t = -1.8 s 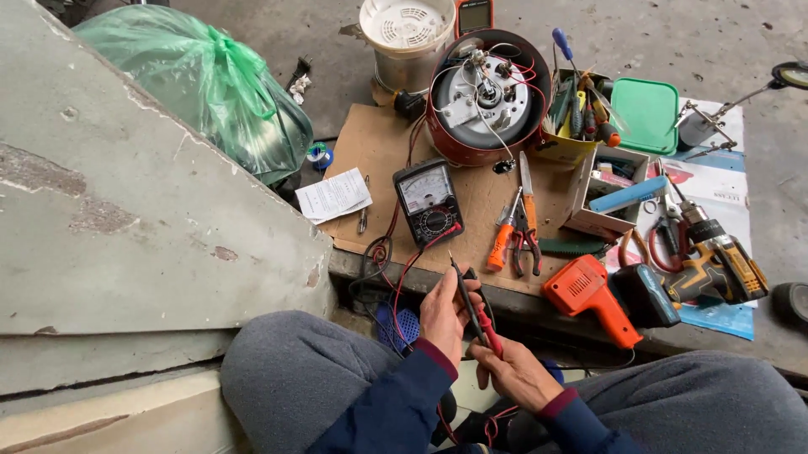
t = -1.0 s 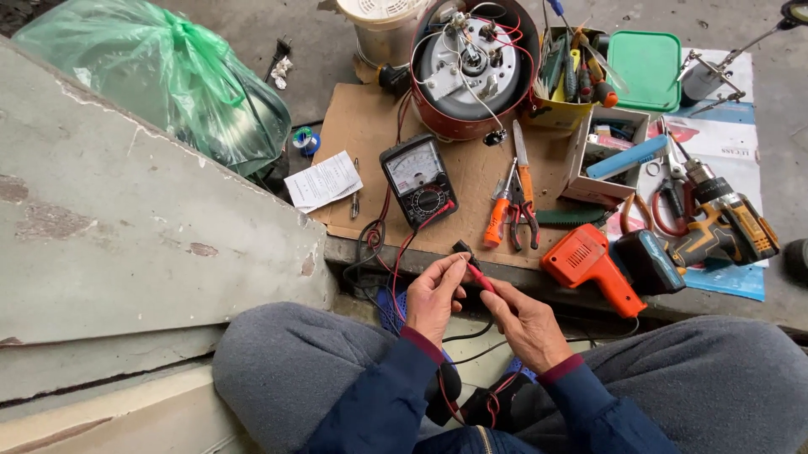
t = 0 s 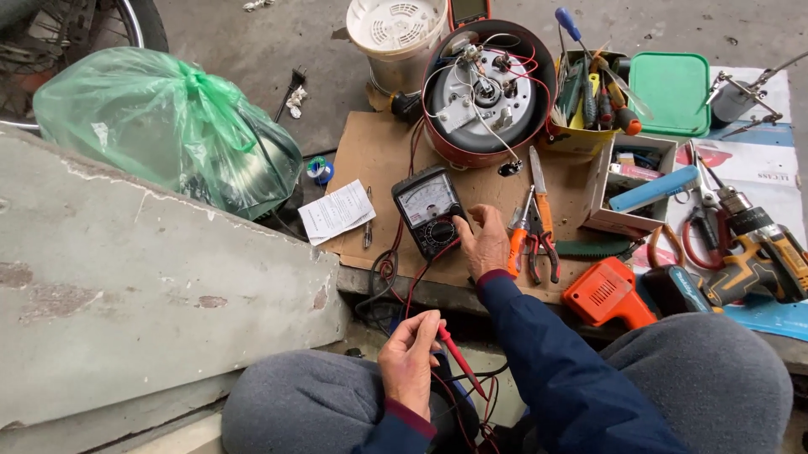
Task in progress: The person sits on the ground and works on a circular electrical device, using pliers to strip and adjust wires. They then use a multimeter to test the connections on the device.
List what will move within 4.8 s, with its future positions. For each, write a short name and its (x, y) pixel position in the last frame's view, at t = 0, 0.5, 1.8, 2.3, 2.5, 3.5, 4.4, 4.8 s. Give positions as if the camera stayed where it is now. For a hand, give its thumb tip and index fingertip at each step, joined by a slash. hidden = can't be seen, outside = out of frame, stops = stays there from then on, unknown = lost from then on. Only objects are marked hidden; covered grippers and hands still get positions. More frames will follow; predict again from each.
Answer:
left hand: (432, 319)/(437, 316) (440, 322)/(443, 321) (447, 323)/(450, 322) (449, 322)/(451, 322) stops
right hand: (457, 220)/(473, 212) (455, 214)/(467, 208) (457, 217)/(465, 205) (472, 212)/(477, 201) (475, 218)/(474, 214) (444, 224)/(452, 230) (448, 237)/(458, 234) (444, 229)/(455, 233)

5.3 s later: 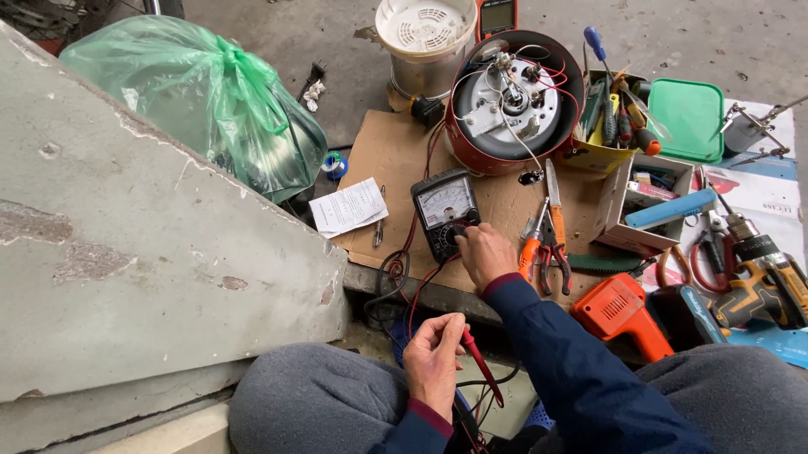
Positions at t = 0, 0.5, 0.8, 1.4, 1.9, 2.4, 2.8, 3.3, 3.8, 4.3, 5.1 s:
red test probe with lead: (481, 363) (473, 342) (474, 338) stops
right hand: (462, 238)/(471, 246) (487, 351)/(474, 329) stops

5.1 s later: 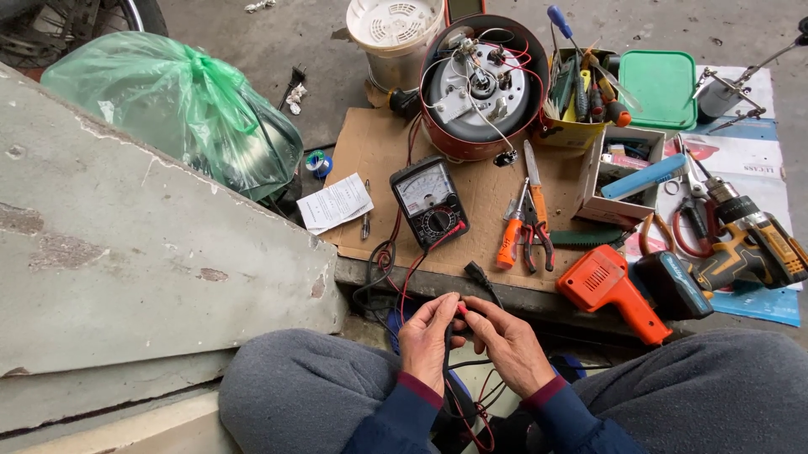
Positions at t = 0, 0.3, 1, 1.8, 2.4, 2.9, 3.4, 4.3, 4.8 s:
red test probe with lead: (462, 308) (462, 308) (538, 264) (486, 224) (476, 220) (483, 218) (477, 237) (467, 240) (589, 184)
black test probe with lead: (448, 334) (448, 335) (509, 255) (472, 212) (469, 208) (472, 207) (469, 220) (467, 223) (562, 165)
left hand: (452, 300)/(457, 296) (452, 300)/(457, 296) (421, 284)/(418, 268) (441, 207)/(402, 213) (437, 209)/(405, 215) (437, 208)/(408, 214) (443, 218)/(418, 219) (451, 236)/(433, 235) (450, 232)/(422, 231)
right hand: (473, 319)/(462, 304) (473, 318)/(463, 303) (515, 273)/(505, 269) (467, 224)/(463, 237) (461, 227)/(471, 244) (464, 227)/(471, 243) (460, 246)/(460, 243) (450, 251)/(460, 255) (548, 193)/(552, 207)

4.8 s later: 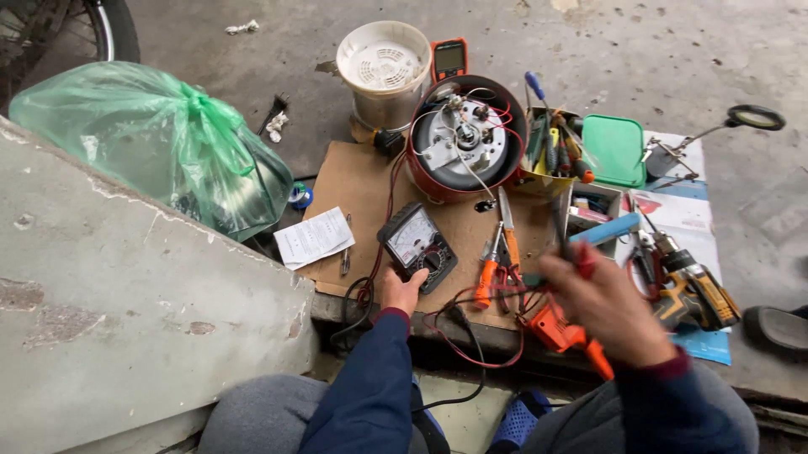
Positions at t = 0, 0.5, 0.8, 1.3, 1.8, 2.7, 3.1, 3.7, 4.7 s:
black analog multimeter: (418, 247) (413, 253) (422, 247) (430, 245) (510, 276) (489, 301) (466, 303) (457, 295) (451, 299)
red test probe with lead: (585, 260) outside outside (636, 244) stops
black test probe with lead: (562, 240) outside outside (664, 211) stops
left hand: (430, 271)/(401, 266) (418, 279)/(397, 287) (424, 272)/(404, 279) (426, 271)/(410, 264) (463, 278)/(463, 261) (466, 353)/(422, 273) (458, 306)/(390, 268) (467, 322)/(427, 285) (389, 249)/(384, 261)
right hand: (544, 261)/(545, 275) outside outside (678, 208)/(689, 232) (534, 267)/(524, 260) (535, 310)/(513, 297) (502, 316)/(495, 285) (498, 314)/(486, 285) (491, 303)/(489, 273)

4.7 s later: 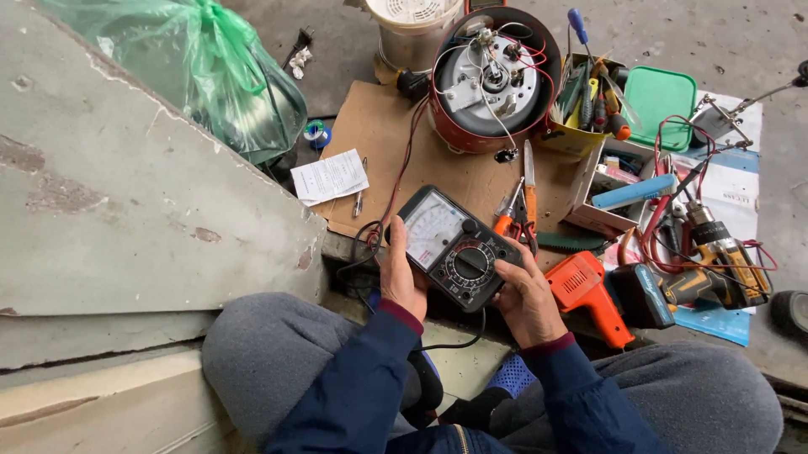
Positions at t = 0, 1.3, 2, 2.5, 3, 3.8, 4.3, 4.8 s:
black analog multimeter: (456, 248) (444, 278) (462, 296) (426, 256) (456, 279) (470, 290) (467, 295) (463, 301)
left hand: (399, 195)/(395, 214) (409, 224)/(405, 227) (439, 240)/(438, 249) (364, 223)/(366, 244) (404, 236)/(377, 217) (463, 232)/(446, 234) (446, 243)/(447, 251) (447, 243)/(450, 249)
right hand: (499, 265)/(502, 237) (483, 252)/(487, 230) (492, 239)/(484, 233) (491, 271)/(484, 261) (499, 270)/(507, 240) (501, 241)/(495, 236) (497, 242)/(490, 236) (494, 246)/(486, 245)

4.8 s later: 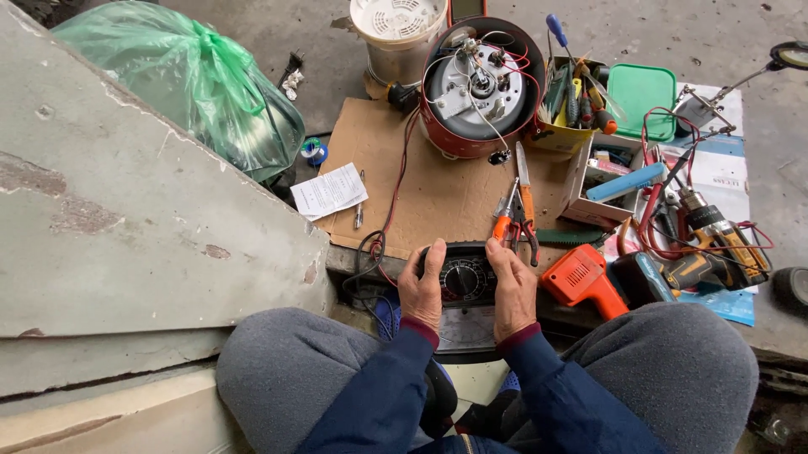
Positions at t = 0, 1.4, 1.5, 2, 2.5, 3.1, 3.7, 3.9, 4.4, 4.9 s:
black analog multimeter: (463, 300) (488, 287) (487, 287) (484, 295) (484, 302) (486, 298) (488, 297) (472, 291) (450, 279) (458, 276)
left hand: (442, 244)/(446, 251) (434, 241)/(436, 229) (430, 242)/(431, 230) (435, 235)/(435, 244) (447, 248)/(449, 254) (446, 243)/(449, 256) (443, 254)/(442, 258) (449, 253)/(448, 268) (433, 236)/(434, 258) (431, 241)/(438, 239)
right hand: (488, 244)/(481, 243) (557, 259)/(527, 252) (556, 260)/(527, 255) (552, 264)/(525, 265) (541, 263)/(520, 273) (549, 256)/(524, 272) (561, 253)/(534, 254) (459, 314)/(479, 252) (441, 315)/(444, 239) (447, 298)/(477, 222)

